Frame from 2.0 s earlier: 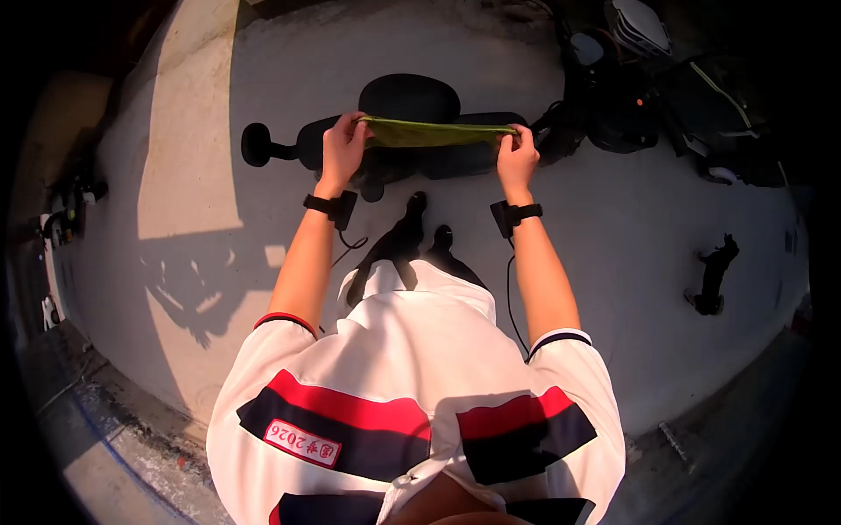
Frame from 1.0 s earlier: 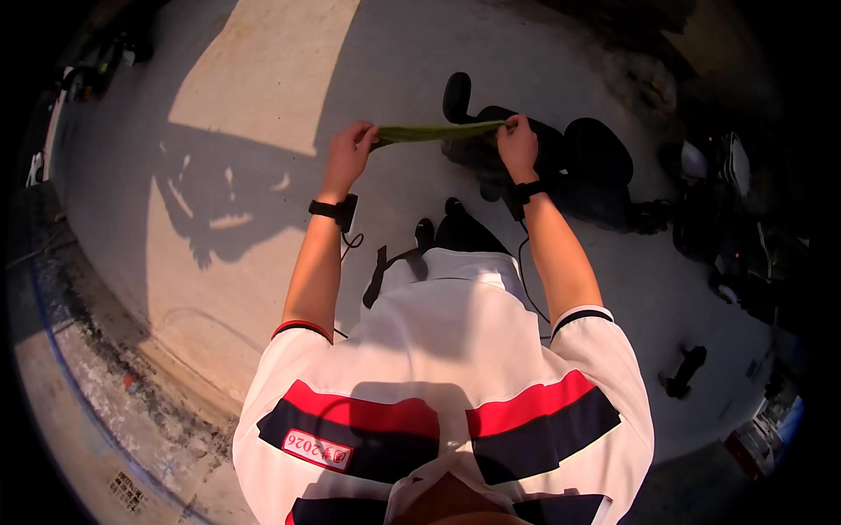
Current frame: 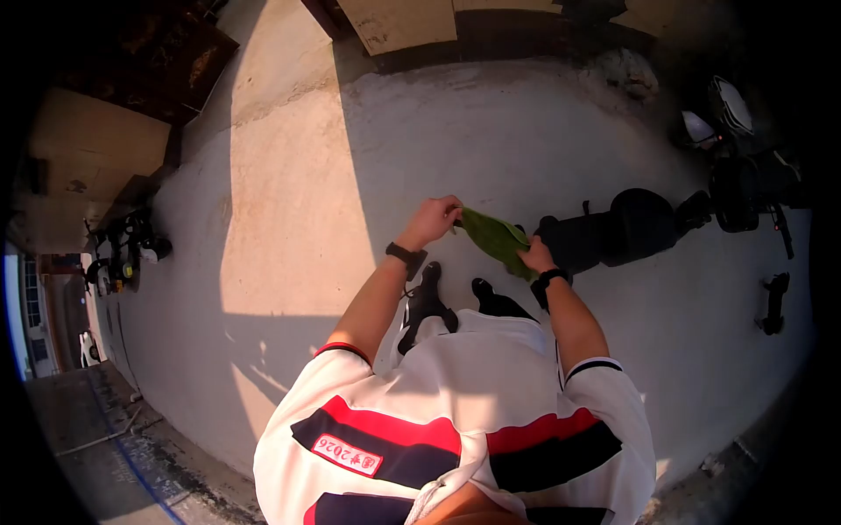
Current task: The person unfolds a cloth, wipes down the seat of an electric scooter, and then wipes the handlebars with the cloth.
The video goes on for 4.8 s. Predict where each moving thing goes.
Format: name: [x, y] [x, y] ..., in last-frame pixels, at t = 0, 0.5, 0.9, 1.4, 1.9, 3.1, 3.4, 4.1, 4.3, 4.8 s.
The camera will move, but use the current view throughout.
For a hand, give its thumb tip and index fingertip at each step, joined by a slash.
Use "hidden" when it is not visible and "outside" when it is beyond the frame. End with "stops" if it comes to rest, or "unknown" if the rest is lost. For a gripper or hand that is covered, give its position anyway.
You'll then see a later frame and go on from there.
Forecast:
green cleaning cloth: [495, 238] [496, 239] [506, 246] [511, 248] [508, 264] [293, 319] [213, 266] [171, 261] [155, 275] [142, 273]
left hand: [457, 208]/[460, 206] [467, 199]/[471, 199] [492, 205]/[495, 204] [508, 218]/[520, 211] [514, 243]/[530, 238] [322, 342]/[323, 345] [214, 306]/[215, 307] [165, 297]/[164, 297] [152, 308]/[152, 308] [139, 300]/[138, 300]
right hand: [517, 250]/[529, 239] [520, 266]/[534, 260] [516, 257]/[534, 257] [518, 253]/[531, 252] [514, 280]/[521, 281] [267, 294]/[269, 296] [209, 237]/[209, 238] [169, 228]/[168, 227] [155, 242]/[154, 240] [137, 244]/[138, 245]

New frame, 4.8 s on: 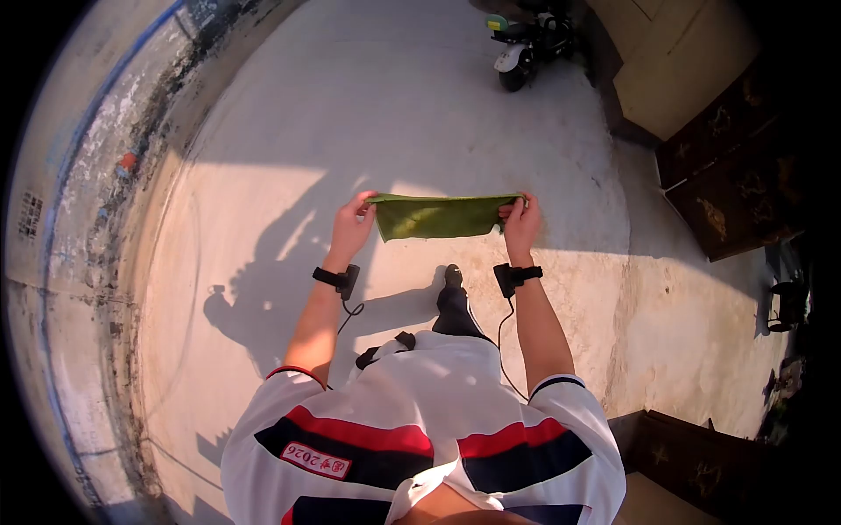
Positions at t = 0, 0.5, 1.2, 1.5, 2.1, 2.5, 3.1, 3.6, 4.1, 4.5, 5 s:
green cleaning cloth: [440, 215] [469, 89] [466, 19] [461, 18] outside outside outside outside outside outside outside
left hand: [373, 204]/[376, 194] [407, 76]/[409, 74] [420, 10]/[423, 11] [425, 3]/[427, 4] outside outside outside outside outside outside outside
right hand: [517, 198]/[514, 195] [523, 100]/[524, 98] [511, 32]/[514, 32] [502, 21]/[503, 21] [498, 2]/[499, 2] outside outside outside outside [527, 1]/[532, 3] [532, 6]/[542, 10]

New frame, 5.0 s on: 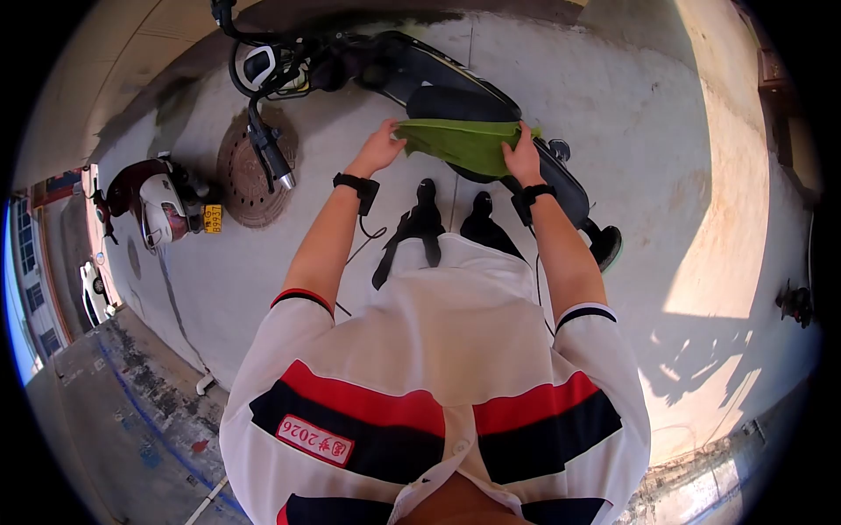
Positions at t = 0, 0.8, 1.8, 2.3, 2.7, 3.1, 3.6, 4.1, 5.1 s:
green cleaning cloth: [463, 143] [472, 133] [437, 112] [452, 119] [466, 133] [491, 167] [478, 131] [488, 153] [456, 121]
left hand: [404, 140]/[394, 120] [441, 114]/[430, 82] [411, 115]/[416, 96] [423, 113]/[430, 98] [433, 119]/[439, 107] [452, 156]/[460, 151] [449, 120]/[450, 88] [476, 151]/[492, 140] [399, 84]/[400, 84]
right hand: [504, 144]/[522, 120] [510, 151]/[520, 135] [453, 109]/[455, 90] [498, 122]/[501, 108] [506, 149]/[511, 137] [527, 180]/[533, 169] [513, 158]/[523, 137] [508, 187]/[513, 179] [483, 146]/[486, 122]

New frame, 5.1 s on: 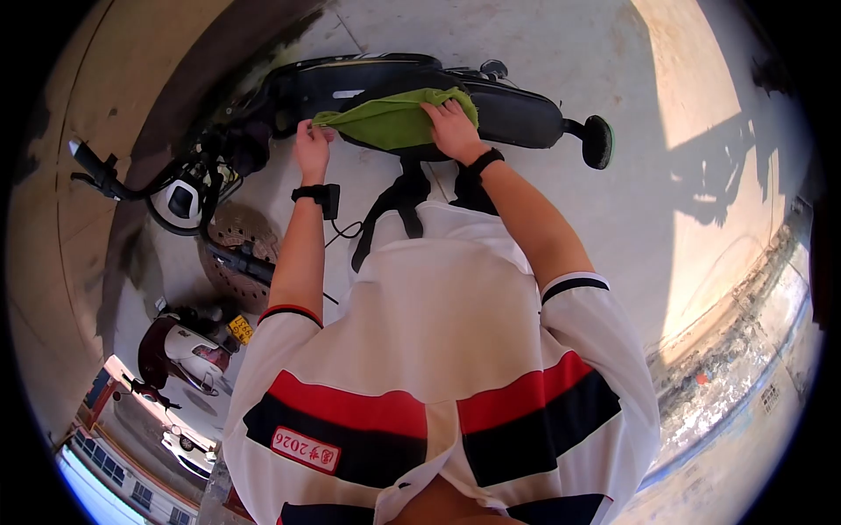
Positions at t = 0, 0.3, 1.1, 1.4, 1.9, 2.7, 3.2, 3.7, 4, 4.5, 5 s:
green cleaning cloth: [394, 119] [407, 119] [409, 121] [419, 116] [491, 113] [531, 132] [445, 160] [515, 159] [539, 150] [531, 125] [492, 115]
left hand: [318, 122]/[318, 121] [360, 106]/[352, 92] [363, 116]/[357, 107] [366, 113]/[346, 116] [437, 112]/[419, 101] [467, 118]/[462, 115] [378, 155]/[375, 156] [461, 156]/[457, 152] [494, 155]/[490, 155] [496, 144]/[493, 143] [490, 152]/[488, 150]
right hand: [435, 125]/[423, 102] [453, 132]/[444, 109] [458, 119]/[453, 96] [470, 117]/[463, 92] [552, 112]/[549, 101] [590, 141]/[588, 136] [516, 156]/[515, 151] [568, 160]/[568, 155] [579, 148]/[582, 140] [542, 121]/[557, 105] [485, 123]/[479, 98]

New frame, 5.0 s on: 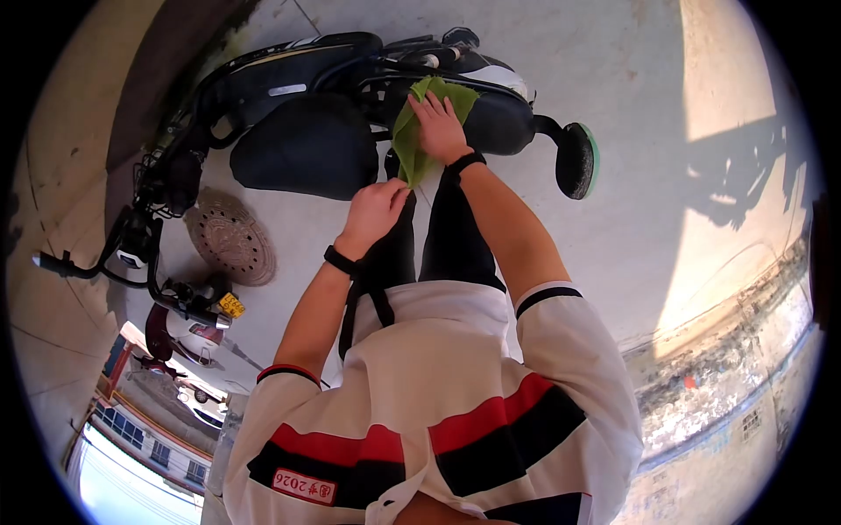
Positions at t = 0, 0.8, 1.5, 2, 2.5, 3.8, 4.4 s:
green cleaning cloth: [420, 126] [423, 145] [423, 140] [454, 173] [388, 166] [489, 143] [453, 171]
left hand: [403, 191]/[402, 187] [399, 209]/[396, 206] [396, 213]/[394, 209] [414, 216]/[412, 212] [387, 216]/[385, 213] [442, 183]/[440, 180] [389, 225]/[386, 216]
right hand: [422, 129]/[413, 97] [425, 138]/[426, 105] [421, 142]/[420, 111] [481, 160]/[486, 143] [400, 151]/[391, 135] [506, 142]/[536, 121] [517, 149]/[523, 142]

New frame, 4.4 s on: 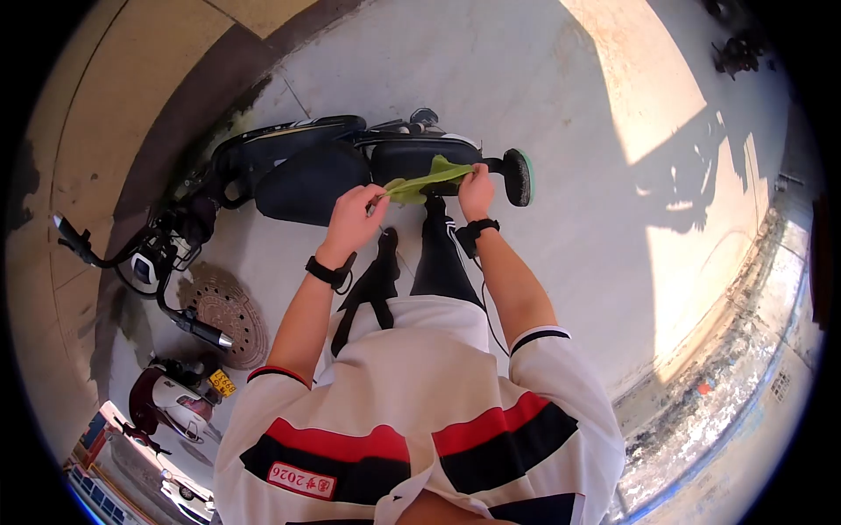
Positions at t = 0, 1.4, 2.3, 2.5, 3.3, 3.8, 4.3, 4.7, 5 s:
green cleaning cloth: [426, 180] [315, 234] [228, 359] [216, 360] [212, 353] [197, 341] [199, 336] [197, 342] [203, 344]
left hand: [386, 199]/[384, 195] [261, 276]/[259, 272] [216, 383]/[211, 379] [208, 380]/[201, 376] [197, 369]/[190, 362] [183, 334]/[163, 324] [189, 333]/[173, 321] [193, 345]/[187, 337] [190, 342]/[181, 334]
right hand: [470, 171]/[474, 167] [361, 186]/[362, 176] [228, 335]/[219, 332] [219, 349]/[201, 341] [209, 334]/[197, 311] [210, 342]/[195, 335] [218, 339]/[209, 331] [212, 344]/[199, 338] [215, 342]/[211, 332]

